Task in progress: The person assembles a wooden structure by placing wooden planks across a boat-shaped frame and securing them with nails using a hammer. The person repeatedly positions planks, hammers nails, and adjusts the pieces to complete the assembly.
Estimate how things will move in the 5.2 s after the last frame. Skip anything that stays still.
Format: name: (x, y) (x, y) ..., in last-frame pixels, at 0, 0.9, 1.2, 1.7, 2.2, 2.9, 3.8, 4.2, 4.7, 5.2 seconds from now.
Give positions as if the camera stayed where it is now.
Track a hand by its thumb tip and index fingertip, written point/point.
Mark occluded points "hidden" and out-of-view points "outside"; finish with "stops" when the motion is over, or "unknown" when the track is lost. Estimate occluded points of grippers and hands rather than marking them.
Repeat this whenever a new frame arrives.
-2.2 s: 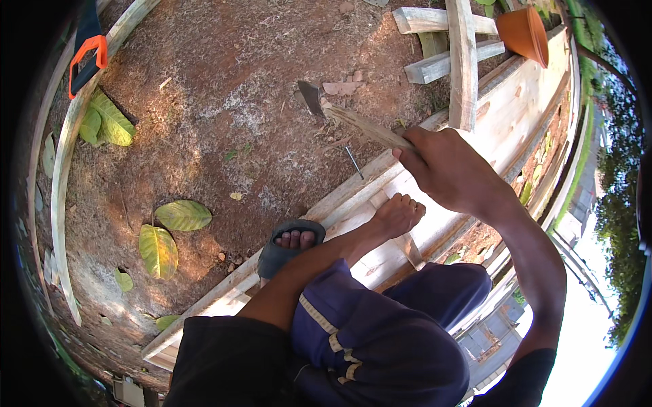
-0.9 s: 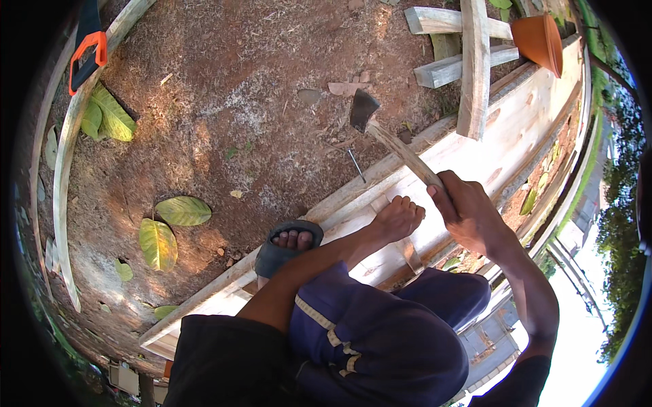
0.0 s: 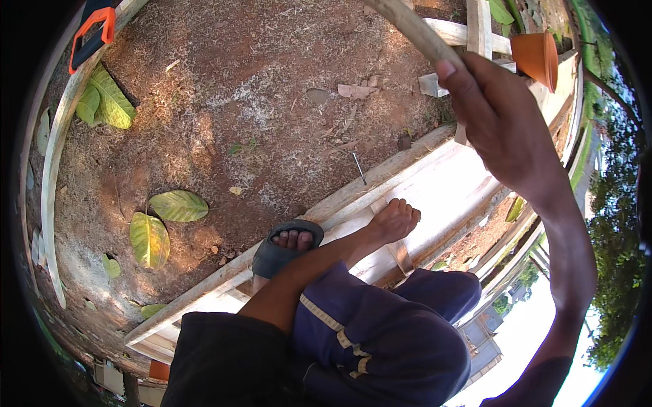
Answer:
hatchet with wooden handle: (402, 18) (392, 67) (381, 155) (370, 155) (380, 159) (490, 10) (487, 13) (408, 122) (406, 85) (411, 45)
right hand: (444, 67)/(461, 93) (438, 111)/(456, 130) (417, 179)/(434, 186) (410, 181)/(430, 184) (412, 187)/(433, 188) (486, 27)/(476, 57) (499, 52)/(482, 85) (449, 157)/(460, 171) (449, 138)/(464, 157) (463, 124)/(467, 141)

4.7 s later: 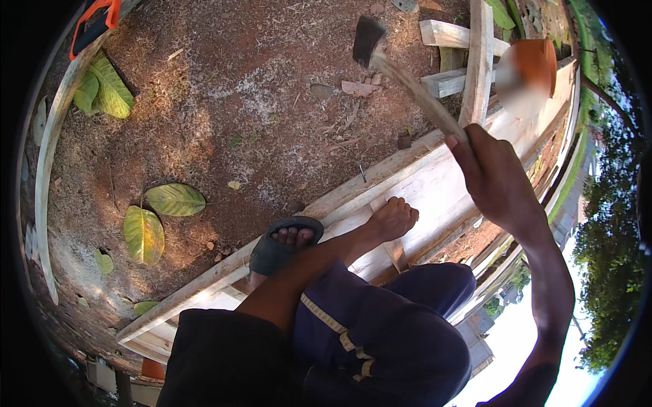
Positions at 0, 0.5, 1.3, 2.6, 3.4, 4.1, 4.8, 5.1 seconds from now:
hatchet with wooden handle: (407, 81) (414, 42) (389, 175) (593, 126) (509, 59) (495, 110) (389, 166) (428, 108)
right hand: (450, 134)/(464, 154) (465, 120)/(468, 138) (436, 190)/(447, 195) (510, 184)/(498, 175) (522, 158)/(508, 170) (469, 207)/(469, 206) (443, 223)/(454, 225) (456, 217)/(458, 216)

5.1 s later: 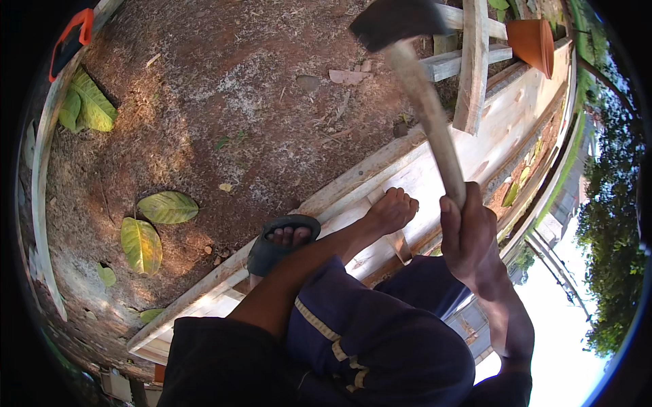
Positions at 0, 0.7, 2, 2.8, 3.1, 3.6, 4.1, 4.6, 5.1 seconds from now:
hatchet with wooden handle: (422, 94) (382, 141) (463, 156) (484, 134) (542, 169) (536, 209) (496, 179) (446, 169) (462, 159)
left hand: (409, 208)/(404, 206) (409, 207)/(402, 205) (396, 199)/(389, 197) (290, 302)/(284, 293) (334, 263)/(318, 260) (371, 176)/(343, 178) (324, 173)/(301, 175) (349, 200)/(325, 210) (366, 195)/(343, 208)
right hand: (459, 211)/(460, 207) (436, 198)/(445, 200) (455, 190)/(461, 193) (480, 146)/(477, 137) (531, 174)/(526, 165) (527, 207)/(522, 199) (488, 197)/(484, 196) (462, 177)/(467, 175) (467, 67)/(459, 67)

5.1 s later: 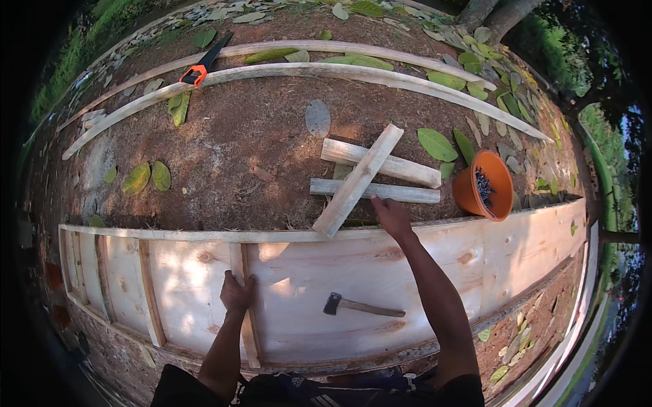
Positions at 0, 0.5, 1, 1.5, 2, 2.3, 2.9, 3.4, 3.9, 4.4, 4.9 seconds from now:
hatchet with wooden handle: (361, 306) (361, 306) (361, 306) (361, 306) (361, 306) (361, 306) (361, 306) (361, 306) (361, 306) (366, 308) (455, 304)
short wooden plank: (360, 179) (395, 210) (486, 288) (486, 268) (483, 267) (480, 266) (480, 267) (479, 264) (485, 271) stops
left hand: (250, 281)/(230, 278) (237, 271)/(222, 274) (334, 302)/(327, 306) (357, 338)/(351, 341) (363, 333)/(355, 335) (364, 333)/(356, 336) (367, 334)/(358, 337) (370, 335)/(362, 338) (369, 334)/(364, 335) (374, 336)/(370, 336) (420, 311)/(413, 309)
right hand: (366, 202)/(371, 209) (401, 225)/(395, 218) (481, 316)/(486, 305) (483, 295)/(490, 285) (480, 290)/(487, 281) (476, 289)/(484, 281) (477, 289)/(485, 283) (476, 290)/(486, 281) (413, 316)/(418, 300) (385, 314)/(388, 306) (459, 319)/(460, 311)

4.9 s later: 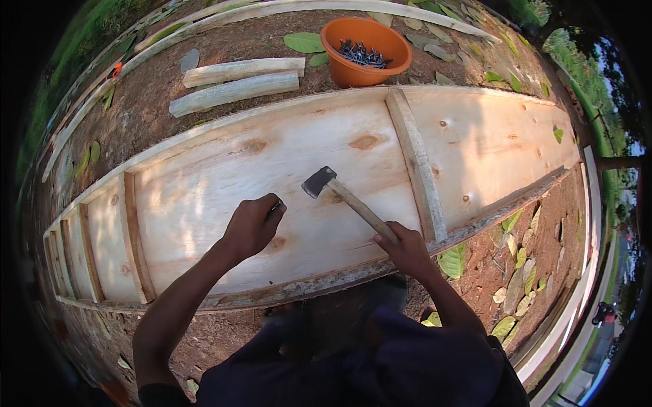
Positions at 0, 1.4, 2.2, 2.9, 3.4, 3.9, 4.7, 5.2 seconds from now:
hatchet with wooden handle: (351, 201) (431, 135) (433, 106) (432, 110) (482, 217) (471, 265) (481, 272) (492, 289)
left hand: (284, 210)/(278, 212) (428, 186)/(412, 179) (428, 185)/(411, 180) (428, 186)/(411, 183) (427, 187)/(401, 173) (418, 204)/(426, 176) (414, 194)/(427, 179) (417, 195)/(429, 181)
right hand: (380, 234)/(383, 224) (437, 149)/(430, 151) (438, 134)/(440, 124) (435, 143)/(437, 133) (463, 252)/(456, 252) (455, 295)/(443, 303) (454, 290)/(448, 291) (462, 297)/(451, 298)

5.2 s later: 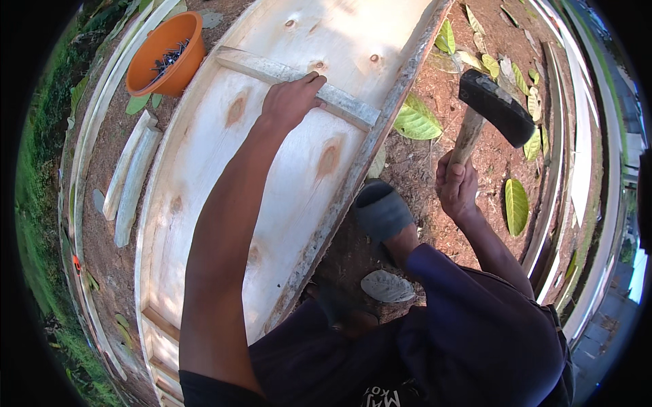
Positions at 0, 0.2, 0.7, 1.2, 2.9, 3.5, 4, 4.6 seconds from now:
hatchet with wooden handle: (473, 127) (408, 138) (405, 141) (402, 135) (248, 25) (253, 49) (257, 130) (290, 145)
left hand: (321, 101)/(321, 79) (321, 101)/(322, 79) (322, 102)/(323, 81) (319, 102)/(321, 81) (325, 125)/(322, 94) (319, 124)/(315, 108) (202, 258)/(200, 264) (144, 193)/(132, 186)
right hand: (449, 159)/(443, 165) (429, 160)/(434, 171) (428, 166)/(434, 175) (427, 164)/(435, 173) (273, 30)/(291, 38) (285, 60)/(298, 68) (292, 135)/(289, 121) (329, 161)/(331, 148)

